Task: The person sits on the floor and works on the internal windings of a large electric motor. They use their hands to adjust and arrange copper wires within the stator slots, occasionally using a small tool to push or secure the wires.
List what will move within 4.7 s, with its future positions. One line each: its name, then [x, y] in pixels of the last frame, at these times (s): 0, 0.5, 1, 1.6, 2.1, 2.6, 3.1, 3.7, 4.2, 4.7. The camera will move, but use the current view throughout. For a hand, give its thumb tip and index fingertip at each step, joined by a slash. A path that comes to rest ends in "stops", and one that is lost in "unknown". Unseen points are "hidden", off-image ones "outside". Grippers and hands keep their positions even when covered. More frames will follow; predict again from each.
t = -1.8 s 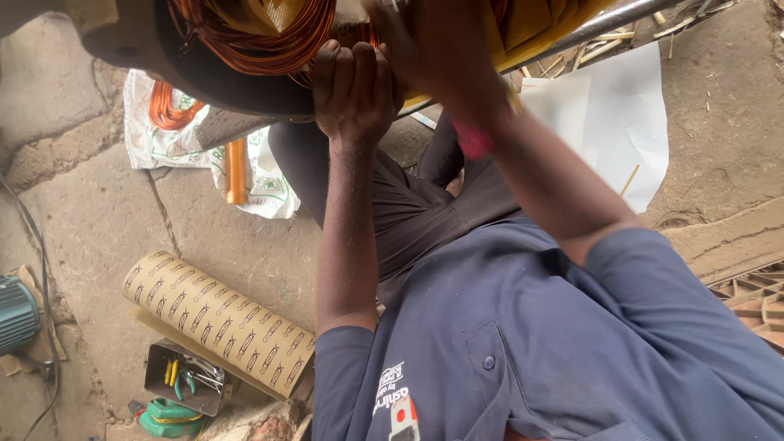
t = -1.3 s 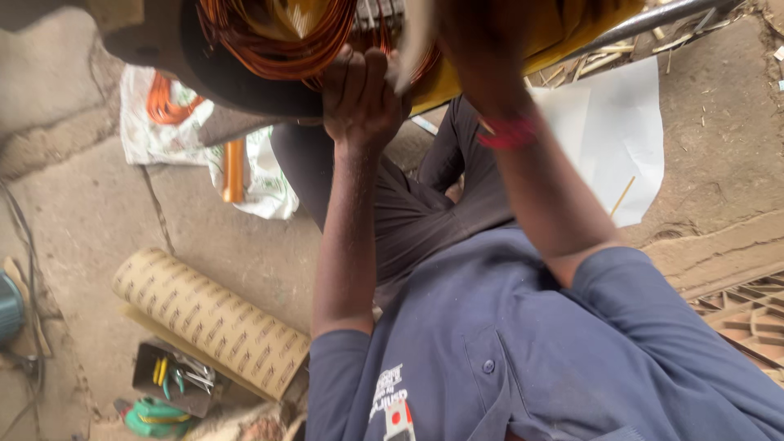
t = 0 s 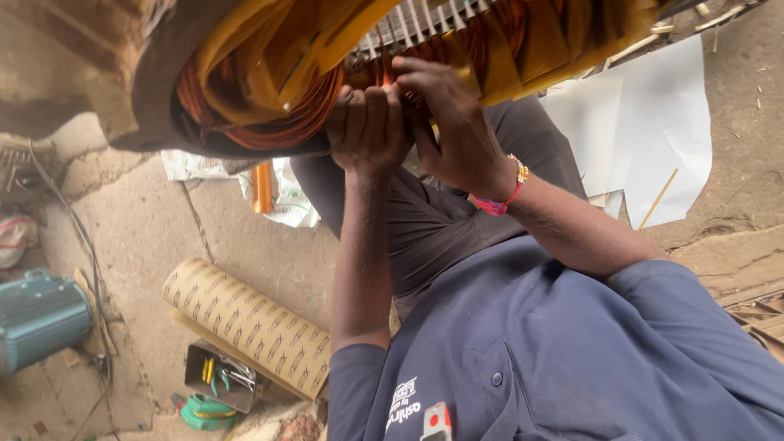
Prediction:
copper wire coil: [394, 88] [383, 80] [425, 77] [448, 65] [435, 72] [434, 66] [413, 74] [391, 82] [377, 83] [384, 66]
left hand: [394, 87]/[387, 89] [392, 90]/[389, 93] [437, 109]/[434, 97] [493, 67]/[495, 39] [467, 69]/[460, 80] [490, 98]/[487, 84] [478, 109]/[473, 87] [468, 94]/[470, 70] [446, 94]/[448, 78] [451, 80]/[451, 59]
right hand: [417, 114]/[403, 79] [414, 114]/[396, 70] [405, 134]/[401, 96] [451, 143]/[461, 88] [445, 142]/[446, 92] [458, 135]/[459, 82] [447, 135]/[452, 84] [437, 136]/[439, 91] [428, 118]/[431, 87] [427, 107]/[424, 70]

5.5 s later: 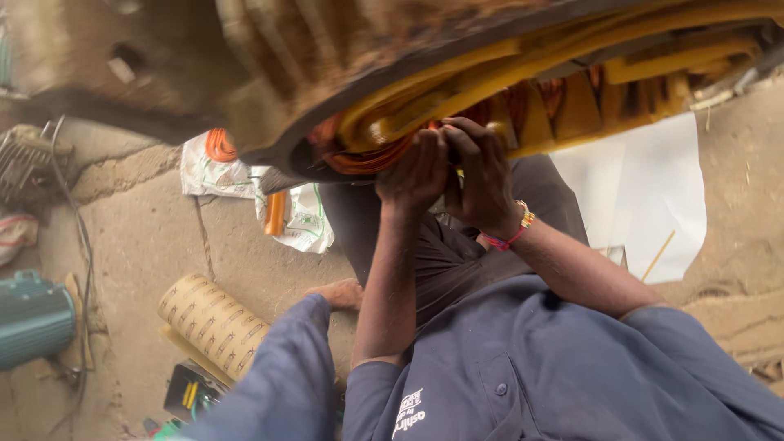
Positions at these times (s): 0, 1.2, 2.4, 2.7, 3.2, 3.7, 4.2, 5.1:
copper wire coil: [434, 127] [442, 117] [383, 136] [381, 132] [381, 136] [379, 134] [432, 119] [448, 100]
left hand: [435, 140]/[437, 130] [447, 127]/[445, 121] [438, 142]/[441, 126] [439, 144]/[439, 129] [437, 142]/[436, 136] [438, 142]/[436, 134] [445, 140]/[448, 127] [433, 121]/[432, 119]
right hand: [446, 161]/[451, 126] [457, 152]/[462, 111] [441, 159]/[440, 125] [438, 162]/[441, 126] [442, 164]/[441, 128] [439, 163]/[440, 127] [449, 157]/[447, 122] [448, 153]/[452, 114]

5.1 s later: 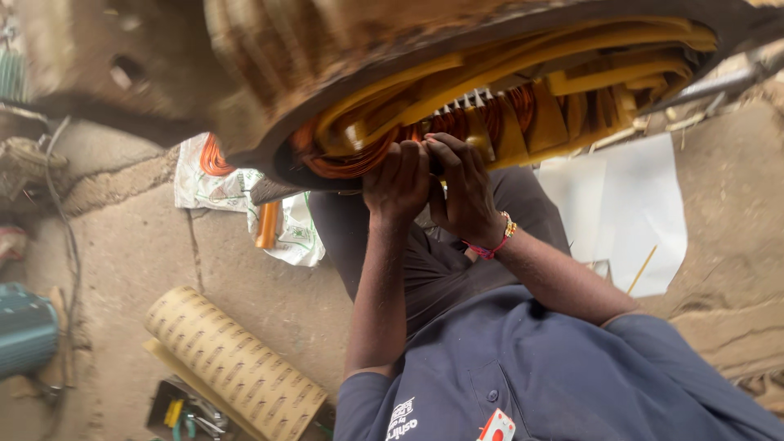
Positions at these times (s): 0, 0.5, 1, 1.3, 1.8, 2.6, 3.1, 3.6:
copper wire coil: [431, 127] [441, 130] [419, 128] [371, 149] [366, 143] [366, 134] [362, 140] [360, 139]
left hand: [418, 146]/[417, 144] [425, 148]/[421, 148] [416, 154]/[415, 140] [421, 156]/[421, 142] [419, 156]/[418, 141] [426, 146]/[421, 128] [419, 152]/[414, 137] [422, 152]/[417, 134]
right hand: [432, 175]/[434, 140] [438, 175]/[445, 141] [427, 171]/[428, 139] [417, 171]/[419, 140] [415, 175]/[416, 146] [420, 173]/[418, 142] [413, 176]/[410, 147] [411, 180]/[408, 150]

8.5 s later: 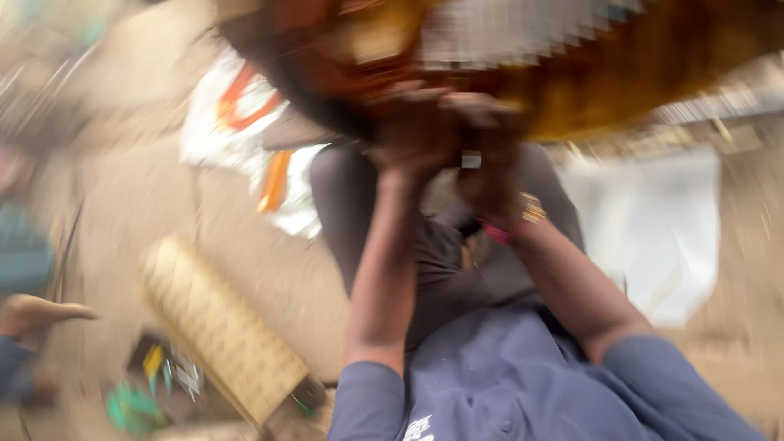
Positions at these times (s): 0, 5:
left hand: [377, 44]/[365, 51] [453, 102]/[452, 76]
right hand: [456, 145]/[455, 107] [378, 105]/[372, 80]

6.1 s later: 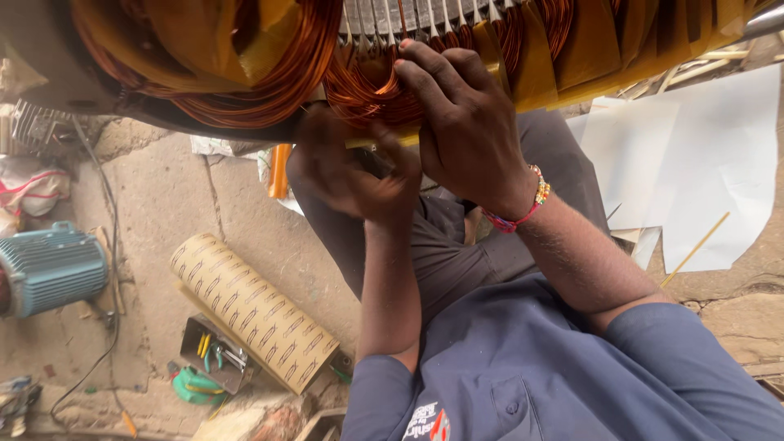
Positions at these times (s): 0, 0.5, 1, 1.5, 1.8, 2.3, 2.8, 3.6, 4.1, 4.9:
copper wire coil: [374, 98] [390, 101] [412, 90] [397, 72] [404, 87] [398, 53] [398, 36] [402, 39] [404, 40] [402, 46]
left hand: [371, 123]/[331, 106] [388, 68]/[327, 53] [358, 11]/[385, 21] [334, 31]/[373, 25] [332, 24]/[371, 27] [335, 22]/[367, 49] [345, 28]/[381, 53] [344, 19]/[375, 43] [343, 40]/[374, 78] [355, 48]/[385, 81]
right hand: [428, 112]/[401, 57] [437, 105]/[417, 56] [445, 110]/[431, 52] [445, 108]/[425, 43] [432, 106]/[416, 44] [411, 86]/[406, 43] [408, 89]/[400, 48] [411, 82]/[403, 42] [414, 81]/[409, 43] [413, 91]/[410, 54]

